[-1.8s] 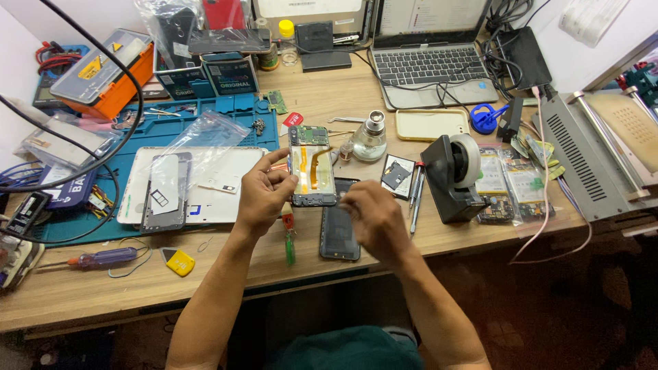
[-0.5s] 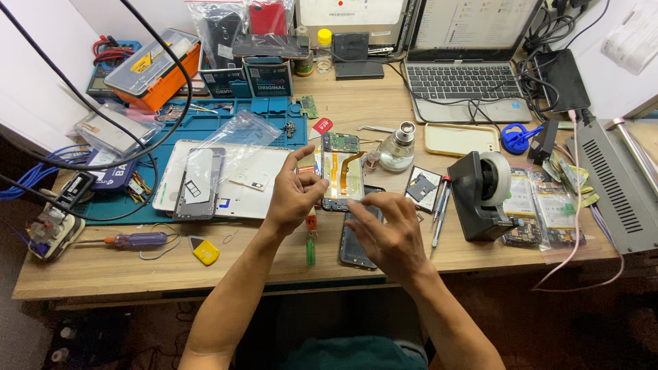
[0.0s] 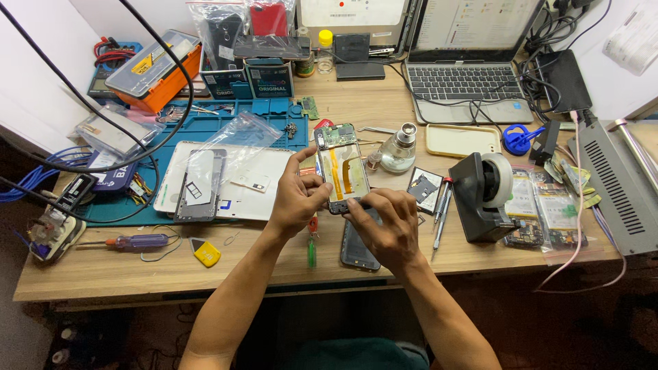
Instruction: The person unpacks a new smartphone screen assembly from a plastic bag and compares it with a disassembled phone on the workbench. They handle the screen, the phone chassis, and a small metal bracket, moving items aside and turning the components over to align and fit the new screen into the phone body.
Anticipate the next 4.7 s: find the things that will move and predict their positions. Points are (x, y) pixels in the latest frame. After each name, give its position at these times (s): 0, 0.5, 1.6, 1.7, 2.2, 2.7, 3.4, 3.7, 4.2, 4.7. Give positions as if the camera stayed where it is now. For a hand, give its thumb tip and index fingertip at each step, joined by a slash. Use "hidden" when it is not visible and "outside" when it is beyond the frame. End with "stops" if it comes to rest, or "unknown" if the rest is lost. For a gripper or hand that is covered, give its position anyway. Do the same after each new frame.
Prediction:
opened smartphone chassis with black screen: (342, 169) (345, 171) (349, 173) (345, 178) (343, 194) (344, 180) (327, 184) (326, 188) (328, 189) (329, 184)
left hand: (332, 192)/(317, 154) (333, 193)/(319, 153) (334, 191)/(331, 160) (330, 183)/(325, 159) (315, 173)/(313, 152) (320, 174)/(328, 156) (311, 196)/(332, 162) (298, 202)/(326, 154) (303, 201)/(333, 160) (315, 188)/(328, 164)
right hand: (352, 216)/(348, 208) (362, 217)/(363, 207) (370, 209)/(370, 189) (370, 212)/(367, 192) (372, 221)/(365, 204) (358, 224)/(359, 197) (334, 236)/(337, 209) (333, 243)/(377, 186) (325, 241)/(344, 184) (340, 236)/(350, 205)

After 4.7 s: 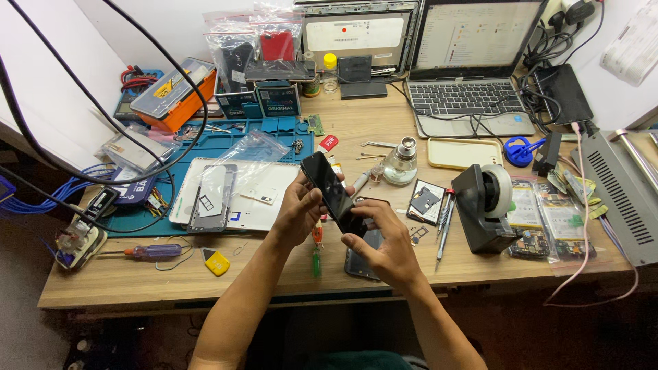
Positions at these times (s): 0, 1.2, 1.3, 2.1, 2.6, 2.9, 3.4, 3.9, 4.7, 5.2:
opened smartphone chassis with black screen: (332, 193) (334, 204) (333, 205) (332, 202) (335, 204) (337, 204) (343, 205) (345, 196) (325, 185) (331, 187)
left hand: (318, 196)/(331, 175) (312, 215)/(342, 175) (309, 212)/(339, 175) (312, 214)/(339, 174) (316, 218)/(345, 175) (319, 220)/(346, 176) (334, 215)/(349, 181) (342, 202)/(342, 185) (318, 186)/(314, 169) (315, 182)/(317, 169)
right hand: (343, 243)/(353, 214) (371, 217)/(352, 213) (370, 219)/(354, 212) (335, 264)/(352, 232) (336, 269)/(355, 241) (341, 267)/(357, 241) (353, 259)/(363, 238) (366, 243)/(363, 232) (344, 227)/(335, 222) (349, 227)/(338, 223)

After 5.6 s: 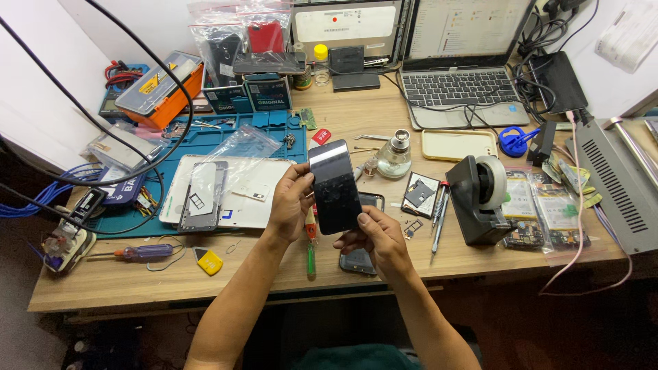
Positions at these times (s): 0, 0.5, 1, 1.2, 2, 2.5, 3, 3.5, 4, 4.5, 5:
opened smartphone chassis with black screen: (334, 187) (335, 187) (322, 187) (318, 189) (284, 181) (313, 189) (323, 196) stops
small needle-tip dropper bottle: (370, 168) (370, 168) (370, 168) (370, 168) (372, 162) (380, 175) (363, 207) (353, 210) (350, 208) (348, 206) (349, 198)
left hand: (310, 180)/(315, 170) (310, 180)/(316, 171) (299, 176)/(344, 180) (287, 174)/(343, 177) (259, 165)/(293, 173) (312, 175)/(308, 177) (323, 183)/(320, 179) stops
right hand: (363, 222)/(346, 219) (362, 224)/(348, 220) (323, 234)/(325, 216) (317, 238)/(321, 223) (366, 178)/(377, 154) (371, 189)/(372, 169) (373, 217)/(367, 202) (366, 217)/(359, 206) (363, 214)/(357, 204) (363, 212)/(355, 204) (361, 203)/(353, 196)

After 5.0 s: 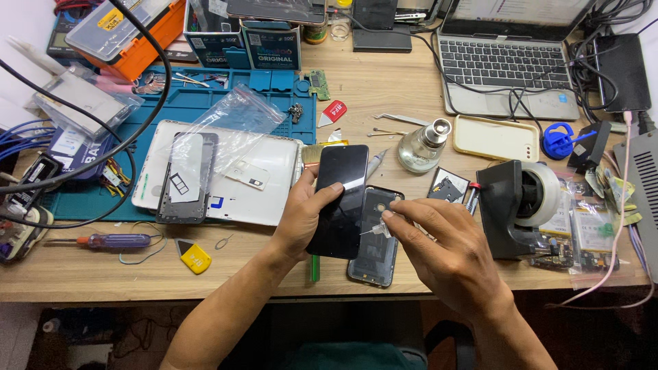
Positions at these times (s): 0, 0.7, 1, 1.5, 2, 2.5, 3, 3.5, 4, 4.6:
opened smartphone chassis with black screen: (338, 201) (340, 203) (340, 204) (341, 205) (343, 208) (346, 209) (349, 213) (346, 210) (314, 192) (323, 179)
small needle-tip dropper bottle: (382, 228) (384, 213) (386, 209) (389, 196) (396, 186) (406, 175) (416, 163) (419, 129) (355, 107) (359, 113)
left hand: (341, 189)/(337, 172) (343, 190)/(340, 173) (343, 191)/(341, 174) (344, 192)/(343, 172) (350, 195)/(343, 171) (353, 199)/(346, 173) (355, 202)/(348, 176) (352, 199)/(347, 172) (318, 182)/(312, 156) (321, 177)/(311, 154)
right hand: (394, 230)/(386, 222) (402, 214)/(390, 209) (404, 209)/(389, 204) (404, 198)/(393, 190) (409, 191)/(395, 185) (415, 183)/(403, 175) (424, 173)/(414, 165) (404, 146)/(420, 118) (359, 121)/(356, 103) (228, 196)/(216, 193)

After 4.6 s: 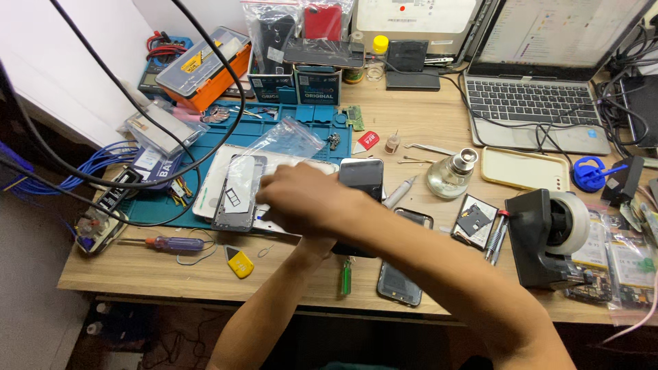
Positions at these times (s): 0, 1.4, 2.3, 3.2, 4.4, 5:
opened smartphone chassis with black screen: (359, 200) (352, 189) (367, 214) (368, 212) (349, 203) (366, 194)
thin metal pry card: (239, 185) (238, 183) (406, 207) (447, 242) (417, 236) (423, 226)
left hand: (357, 199)/(348, 179) (348, 193)/(338, 179) (372, 203)/(375, 212) (375, 201)/(365, 185) (317, 196)/(356, 176) (334, 186)/(378, 169)
right hand: (277, 210)/(268, 207) (274, 176)/(265, 172) (418, 240)/(426, 201) (432, 244)/(432, 240) (399, 234)/(395, 232) (405, 225)/(401, 224)

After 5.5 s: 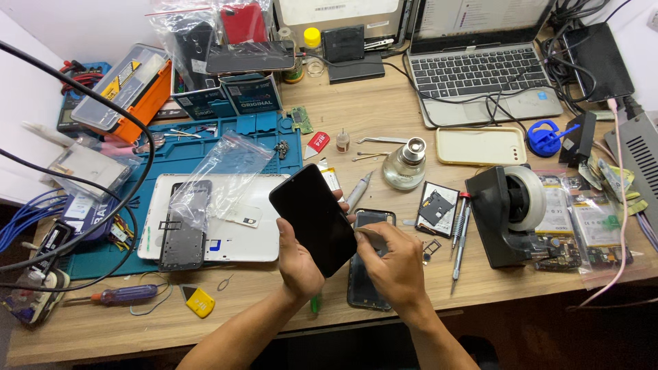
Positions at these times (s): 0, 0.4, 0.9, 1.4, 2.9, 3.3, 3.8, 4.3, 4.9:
opened smartphone chassis with black screen: (314, 220) (313, 221) (314, 223) (320, 226) (329, 228) (327, 232) (332, 235) (331, 231) (329, 228)
thin metal pry card: (372, 236) (369, 237) (367, 237) (367, 233) (367, 221) (367, 225) (369, 233) (372, 238) (375, 238)
left hand: (280, 225)/(334, 198) (281, 232)/(327, 198) (286, 238)/(323, 199) (295, 243)/(336, 206) (303, 245)/(316, 210) (301, 246)/(328, 213) (308, 247)/(333, 213) (303, 238)/(340, 210) (299, 231)/(347, 208)
right hand: (360, 239)/(358, 239) (359, 237)/(355, 238) (358, 236)/(354, 239) (356, 232)/(352, 231) (356, 223)/(352, 219) (355, 225)/(351, 223) (361, 234)/(357, 242) (362, 243)/(361, 248) (371, 240)/(366, 243)

